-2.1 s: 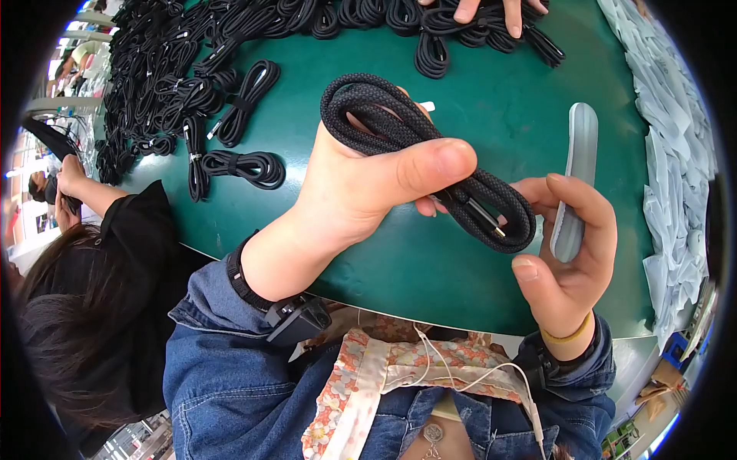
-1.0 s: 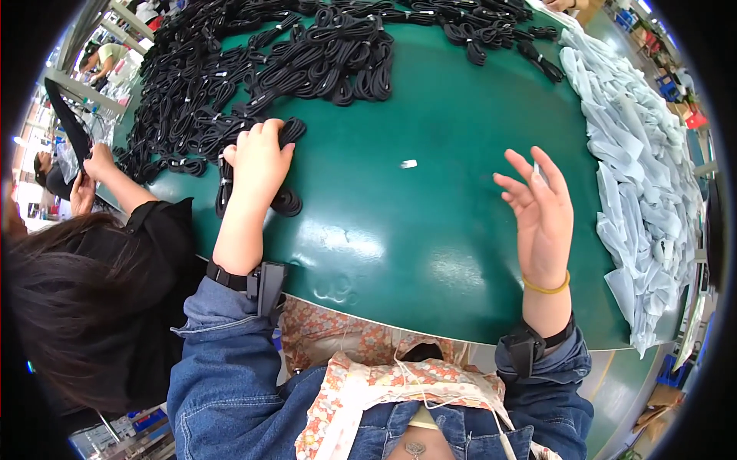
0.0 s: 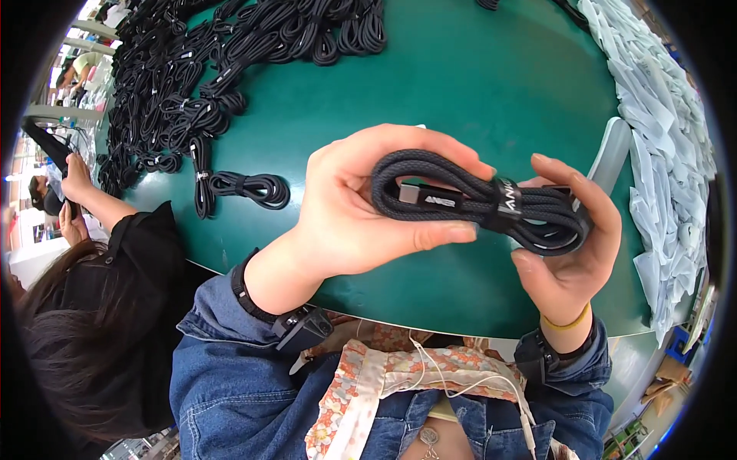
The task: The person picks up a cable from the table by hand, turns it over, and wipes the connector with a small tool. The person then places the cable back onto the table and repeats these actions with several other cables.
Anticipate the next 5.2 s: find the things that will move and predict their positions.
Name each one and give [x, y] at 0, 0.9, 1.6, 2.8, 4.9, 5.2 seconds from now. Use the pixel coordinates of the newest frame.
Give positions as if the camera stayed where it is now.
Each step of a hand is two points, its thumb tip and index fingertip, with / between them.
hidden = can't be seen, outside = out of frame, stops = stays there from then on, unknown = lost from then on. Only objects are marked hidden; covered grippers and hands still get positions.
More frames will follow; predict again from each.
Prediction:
small pale blue-grey wiping tool: [606, 167] [593, 170] [590, 167] [499, 202] [560, 169] [572, 184]
coiled black braided cable: [481, 202] [468, 208] [469, 234] [447, 172] [437, 169] [427, 198]
left hand: [460, 253]/[457, 152] [455, 243]/[461, 178] [468, 259]/[469, 203] [431, 143]/[428, 119] [421, 234]/[441, 119] [417, 251]/[417, 162]
right hand: [511, 253]/[573, 173] [512, 240]/[564, 164] [513, 250]/[555, 175] [557, 201]/[487, 208] [520, 265]/[541, 183] [514, 281]/[553, 193]

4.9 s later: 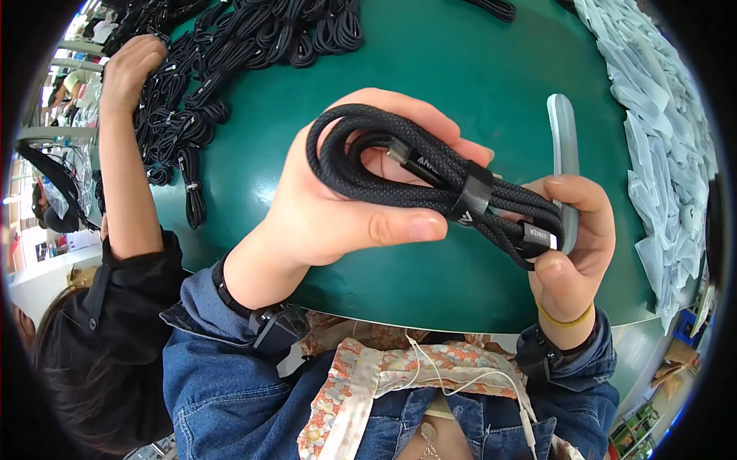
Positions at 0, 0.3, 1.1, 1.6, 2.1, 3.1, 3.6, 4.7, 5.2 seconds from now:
small pale blue-grey wiping tool: [564, 170] [577, 186] [572, 144] [560, 151] [577, 181] [569, 172] [527, 171] [487, 233] [558, 164]
coiled black braided cable: [443, 184] [434, 214] [496, 39] [479, 3] [479, 3] hidden hidden hidden hidden
coiled black braided cable: hidden hidden hidden [306, 55] [438, 206] [470, 184] [470, 201] [445, 309] [556, 23]
coiled black braided cable: hidden hidden hidden hidden hidden hidden [251, 61] [251, 61] [268, 45]
left hand: [429, 248]/[443, 129] [425, 265]/[422, 179] [290, 62]/[273, 40] [309, 72]/[305, 52] [339, 127]/[395, 122] [336, 102]/[412, 118] [417, 233]/[442, 171] [269, 102]/[255, 74] [258, 66]/[253, 58]
right hand: [527, 269]/[545, 185] [522, 285]/[558, 195] [537, 177]/[536, 131] [527, 193]/[538, 140] [492, 274]/[556, 164] [537, 255]/[545, 193] [562, 207]/[535, 195] [505, 261]/[488, 236] [547, 204]/[538, 152]

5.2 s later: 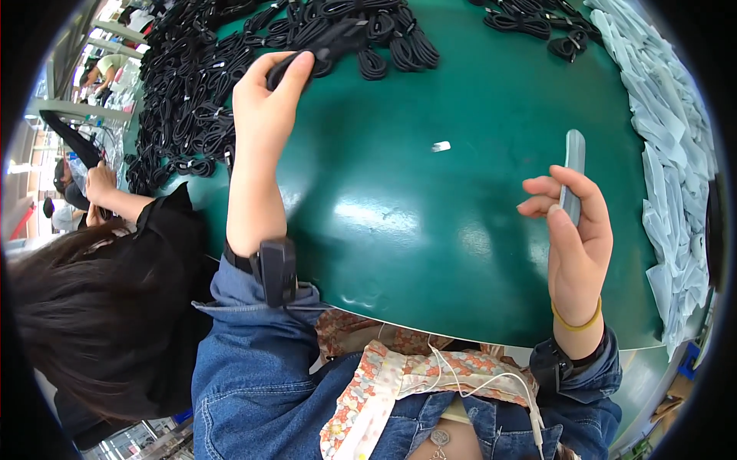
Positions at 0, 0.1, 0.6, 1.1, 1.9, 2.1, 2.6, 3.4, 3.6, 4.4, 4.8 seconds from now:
small pale blue-grey wiping tool: [572, 176] [574, 180] [570, 182] [574, 176] [565, 162] [557, 163] [559, 163] [576, 174] [559, 172] [572, 174] [561, 183]
coiled black braided cable: [319, 52] [394, 81] [489, 203] [490, 190] [490, 184] [490, 184] [496, 181] [481, 196] [478, 223] [509, 28] [509, 28]
coiled black braided cable: hidden hidden hidden hidden hidden hidden hidden hidden hidden [315, 78] [473, 186]
left hand: [307, 69]/[301, 62] [358, 79]/[365, 80] [442, 160]/[459, 197] [414, 129]/[464, 174] [413, 155]/[483, 176] [420, 154]/[484, 176] [422, 149]/[478, 169] [475, 246]/[466, 130] [422, 151]/[417, 88] [322, 104]/[321, 71] [399, 199]/[429, 127]
right hand: [562, 212]/[555, 165] [559, 220]/[556, 169] [559, 242]/[549, 180] [575, 227]/[561, 175] [579, 207]/[562, 169] [579, 206]/[559, 170] [582, 201]/[562, 167] [552, 220]/[569, 174] [538, 232]/[547, 183] [547, 220]/[556, 159] [522, 252]/[543, 181]

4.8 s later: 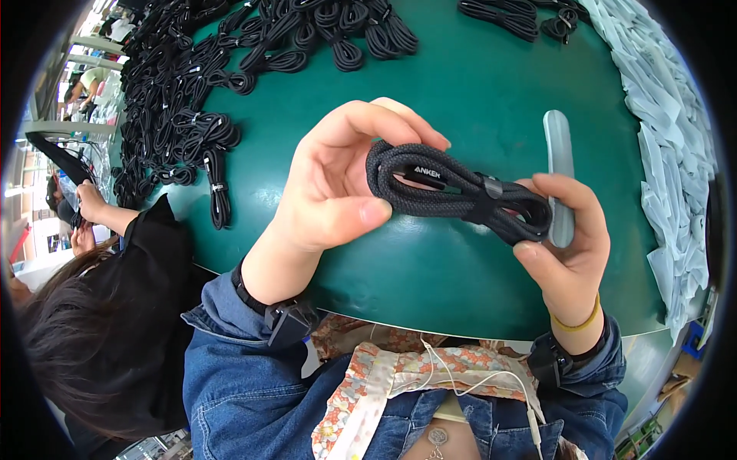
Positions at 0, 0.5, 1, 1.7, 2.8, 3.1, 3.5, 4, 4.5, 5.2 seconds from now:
small pale blue-grey wiping tool: [560, 176] [571, 179] [568, 186] [602, 150] [567, 187] [553, 184] [553, 186] [561, 185] [577, 194] [567, 189]
coiled black braided cable: [458, 193] [475, 206] [483, 200] [524, 39] [536, 41] stops
coiled black braided cable: hidden hidden hidden hidden [483, 192] [482, 183] [479, 183] [479, 188] [492, 188] [491, 229]
left hand: [378, 206]/[408, 123] [399, 269]/[431, 149] [416, 240]/[440, 129] [286, 77]/[271, 55] [395, 173]/[411, 120] [399, 185]/[414, 113] [383, 171]/[410, 104] [393, 187]/[408, 116] [399, 166]/[415, 118] [432, 176]/[440, 228]
right hand: [519, 252]/[540, 175] [533, 250]/[551, 184] [546, 259]/[554, 196] [573, 176]/[589, 121] [514, 248]/[544, 192] [508, 240]/[529, 188] [507, 240]/[530, 192] [512, 235]/[535, 192] [524, 238]/[562, 185] [608, 237]/[551, 197]

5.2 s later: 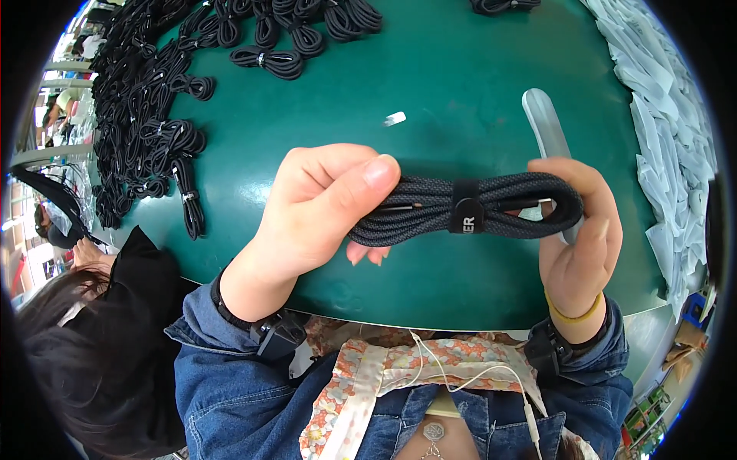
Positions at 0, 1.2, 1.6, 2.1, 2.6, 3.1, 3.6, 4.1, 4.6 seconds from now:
small pale blue-grey wiping tool: [552, 155] [478, 232] [566, 152] [542, 148] [529, 170] [538, 164] [474, 223] [549, 154] [545, 152]
coiled black braided cable: [464, 208] [422, 302] outside outside outside outside outside hidden hidden
coiled black braided cable: [266, 61] [266, 61] [294, 83] [361, 118] [412, 194] [410, 184] [427, 258] [467, 1] [467, 1]
coiled black braided cable: [192, 86] [192, 86] [192, 86] [192, 86] [192, 86] [192, 86] [192, 86] [203, 82] [214, 78]
left hand: [380, 153]/[402, 212] [295, 76]/[293, 88] [281, 98]/[279, 67] [338, 143]/[313, 73] [388, 239]/[369, 148] [395, 217]/[368, 159] [284, 68]/[289, 64] [245, 82]/[219, 84] [257, 90]/[247, 81]
right hand: [606, 211]/[534, 165] [489, 271]/[473, 235] [588, 145]/[558, 103] [528, 203]/[523, 133] [486, 265]/[508, 174] [479, 252]/[504, 165] [475, 271]/[464, 236] [568, 174]/[535, 115] [549, 177]/[528, 119]

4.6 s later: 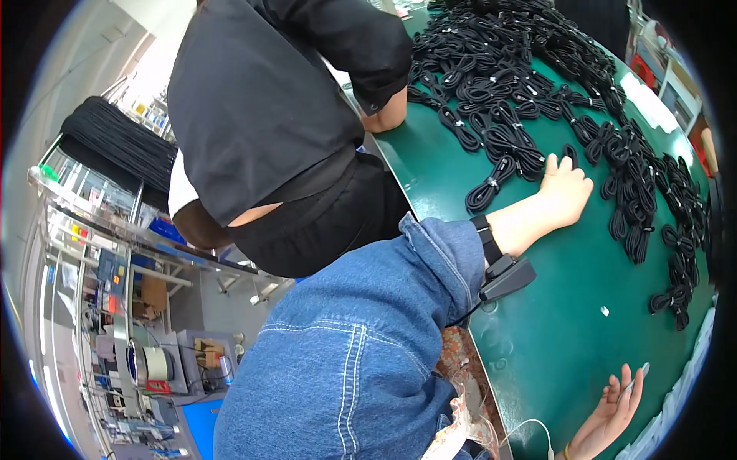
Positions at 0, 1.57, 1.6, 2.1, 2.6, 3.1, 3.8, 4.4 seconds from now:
coiled black braided cable: [569, 161] [620, 338] [620, 338] [616, 352] [618, 348] [620, 357] [622, 354] [624, 361]
left hand: [578, 205]/[577, 191] [633, 299]/[633, 305] [634, 299]/[634, 304] [632, 303]/[630, 312] [609, 345]/[635, 311] [595, 361]/[640, 327] [599, 360]/[640, 321] [607, 356]/[642, 328]
right hand: [630, 388]/[640, 365] [621, 384]/[640, 364] [621, 384]/[640, 365] [605, 395]/[632, 375] [595, 397]/[623, 377] [598, 405]/[628, 386] [599, 403]/[628, 384] [612, 405]/[633, 387]

